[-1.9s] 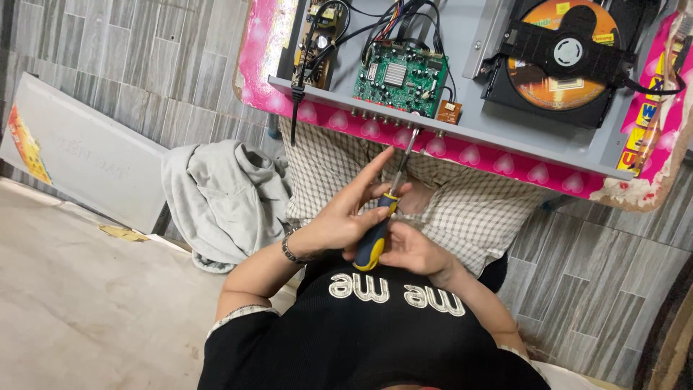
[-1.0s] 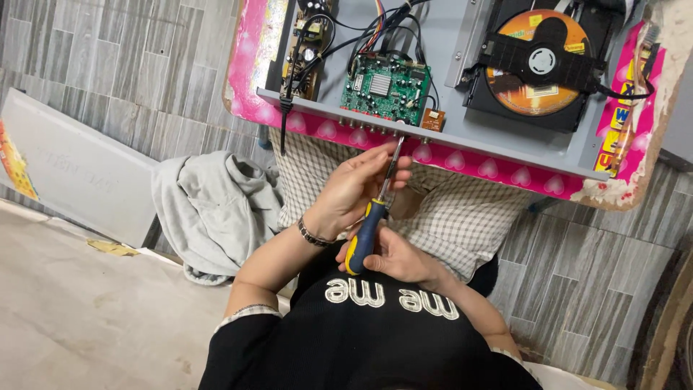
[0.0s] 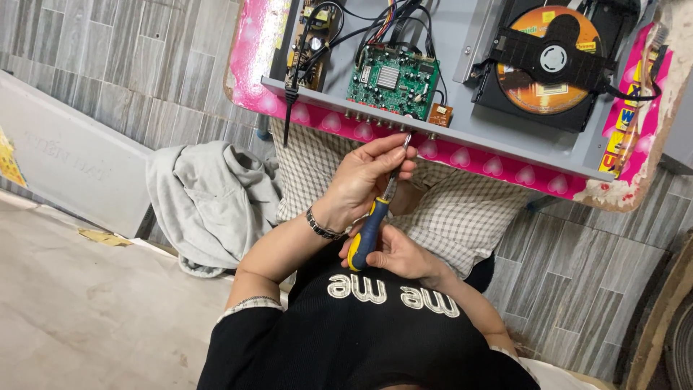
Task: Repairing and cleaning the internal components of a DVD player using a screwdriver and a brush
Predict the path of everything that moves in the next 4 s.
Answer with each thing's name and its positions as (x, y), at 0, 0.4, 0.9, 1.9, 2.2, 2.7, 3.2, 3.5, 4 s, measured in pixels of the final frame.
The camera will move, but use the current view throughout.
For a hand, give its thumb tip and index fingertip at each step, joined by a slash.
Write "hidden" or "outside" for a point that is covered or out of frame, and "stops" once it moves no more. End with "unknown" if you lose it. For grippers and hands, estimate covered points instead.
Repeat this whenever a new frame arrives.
left hand: (398, 151)/(404, 137) (399, 149)/(403, 135) (400, 148)/(404, 136) (397, 144)/(408, 137) (397, 144)/(408, 139) (396, 143)/(407, 140) (396, 140)/(405, 140) (397, 133)/(403, 139) (403, 138)/(409, 144)
right hand: (366, 263)/(349, 235) (371, 261)/(352, 235) (371, 260)/(354, 233) (382, 282)/(353, 233) (383, 278)/(353, 231) stops

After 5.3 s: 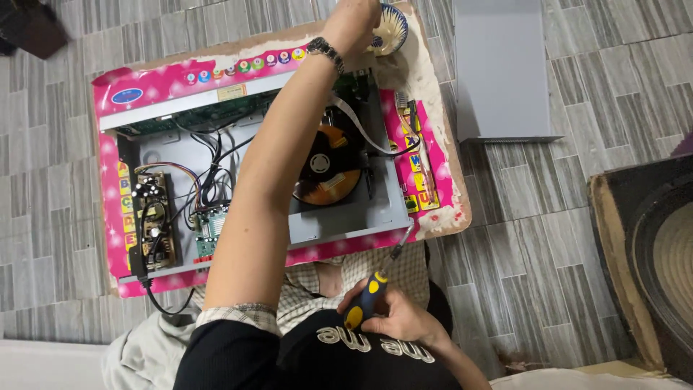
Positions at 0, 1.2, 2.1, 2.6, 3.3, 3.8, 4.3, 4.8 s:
blue and yellow screwdriver: (379, 277) (260, 335) (260, 326) stops
right hand: (359, 331)/(350, 303) outside/(253, 366) (270, 374)/(256, 344) (273, 369)/(259, 340) (271, 368)/(259, 343) (278, 383)/(260, 357) (279, 377)/(264, 356) outside/(263, 356)

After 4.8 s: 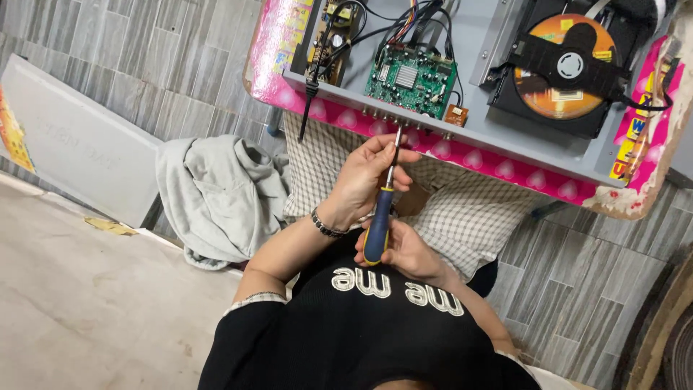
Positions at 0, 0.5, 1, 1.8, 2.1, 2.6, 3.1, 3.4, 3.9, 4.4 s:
left hand: (391, 144)/(400, 139) (392, 153)/(404, 156) (392, 152)/(414, 147) (394, 153)/(405, 143) (394, 150)/(407, 145) (397, 152)/(409, 148) (408, 168)/(404, 158) (387, 152)/(400, 158) (399, 163)/(403, 163) (406, 188)/(396, 182)
right hand: (382, 257)/(364, 222) (389, 268)/(361, 238) (392, 265)/(361, 229) (371, 264)/(363, 234) stops

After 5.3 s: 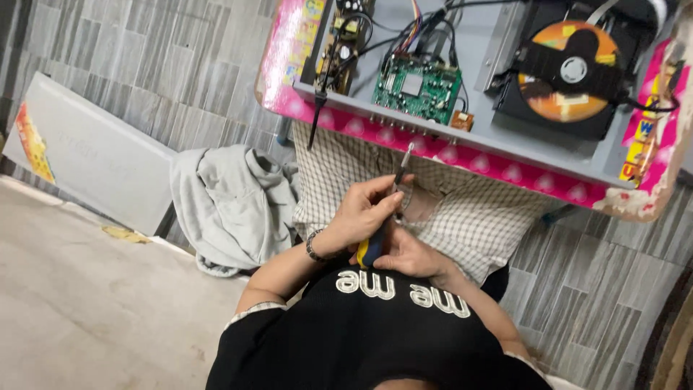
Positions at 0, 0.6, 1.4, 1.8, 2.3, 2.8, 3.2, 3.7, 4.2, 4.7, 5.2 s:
blue and yellow screwdriver: (388, 205) (549, 207) (548, 207) (539, 204) (524, 203) (515, 212) (491, 218) (455, 203) (391, 212) (360, 191) (363, 189)
left hand: (400, 196)/(409, 178) (407, 199)/(417, 198) (423, 216)/(423, 218) (412, 228)/(406, 228) (423, 214)/(422, 212) (440, 194)/(443, 187) (413, 217)/(406, 215) (420, 225)/(445, 212) (407, 224)/(414, 211) (379, 197)/(385, 186) (381, 197)/(386, 188)
right hand: (374, 265)/(362, 231) (478, 244)/(498, 206) (486, 250)/(501, 211) (483, 253)/(495, 210) (476, 253)/(485, 210) (466, 259)/(474, 218) (456, 262)/(458, 224) (438, 241)/(449, 206) (428, 195)/(435, 163) (418, 214)/(425, 188) (393, 211)/(392, 210)

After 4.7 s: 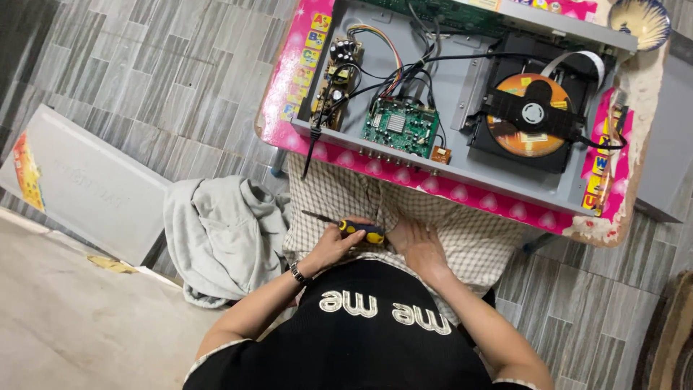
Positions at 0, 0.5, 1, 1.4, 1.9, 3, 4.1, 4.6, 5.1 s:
blue and yellow screwdriver: (345, 226) (348, 225) (348, 230) (350, 229) (318, 222) (208, 164) (231, 147) (240, 146) (241, 147)
small pink folding table: (466, 89) (466, 89) (466, 89) (466, 89) (466, 89) (466, 89) (448, 87) (448, 86) (445, 94)
left hand: (363, 232)/(369, 222) (365, 232)/(370, 223) (369, 240)/(374, 228) (372, 241)/(376, 228) (340, 230)/(339, 239) (232, 152)/(241, 169) (257, 144)/(260, 158) (266, 144)/(268, 160) (267, 145)/(264, 157)
right hand: (403, 248)/(409, 222) (378, 244)/(378, 243) (372, 238)/(377, 232) (376, 230)/(379, 233) (368, 246)/(379, 246) (469, 222)/(467, 214) (539, 219)/(529, 207) stops

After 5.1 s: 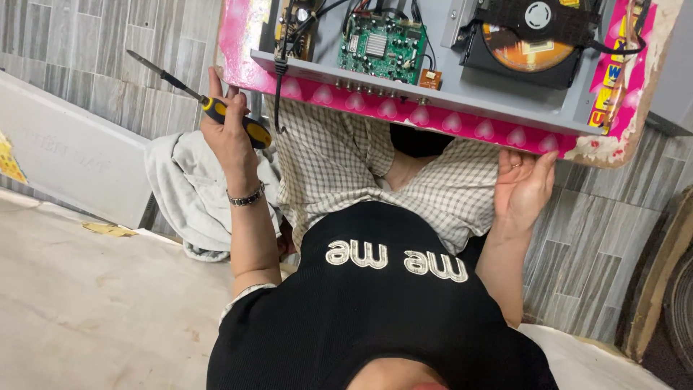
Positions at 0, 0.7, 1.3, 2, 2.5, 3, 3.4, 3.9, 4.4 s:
blue and yellow screwdriver: (208, 105) (205, 104) (210, 102) (213, 100) (218, 91) (211, 84) (218, 89) (195, 95) (217, 83)
small pink folding table: (446, 15) (468, 31) (459, 50) (459, 39) outside outside outside outside outside
left hand: (239, 100)/(238, 115) (237, 95)/(230, 82) (237, 90)/(218, 72) (241, 90)/(248, 105) (244, 82)/(224, 69) (235, 77)/(237, 93) (243, 85)/(234, 79) (226, 89)/(230, 94) (244, 85)/(242, 86)
right hand: (555, 154)/(541, 140) (556, 160)/(542, 148) (557, 156)/(546, 144) (413, 161)/(406, 157) (367, 186)/(364, 174) (373, 194)/(374, 187) (356, 170)/(355, 175) (456, 177)/(445, 172) outside

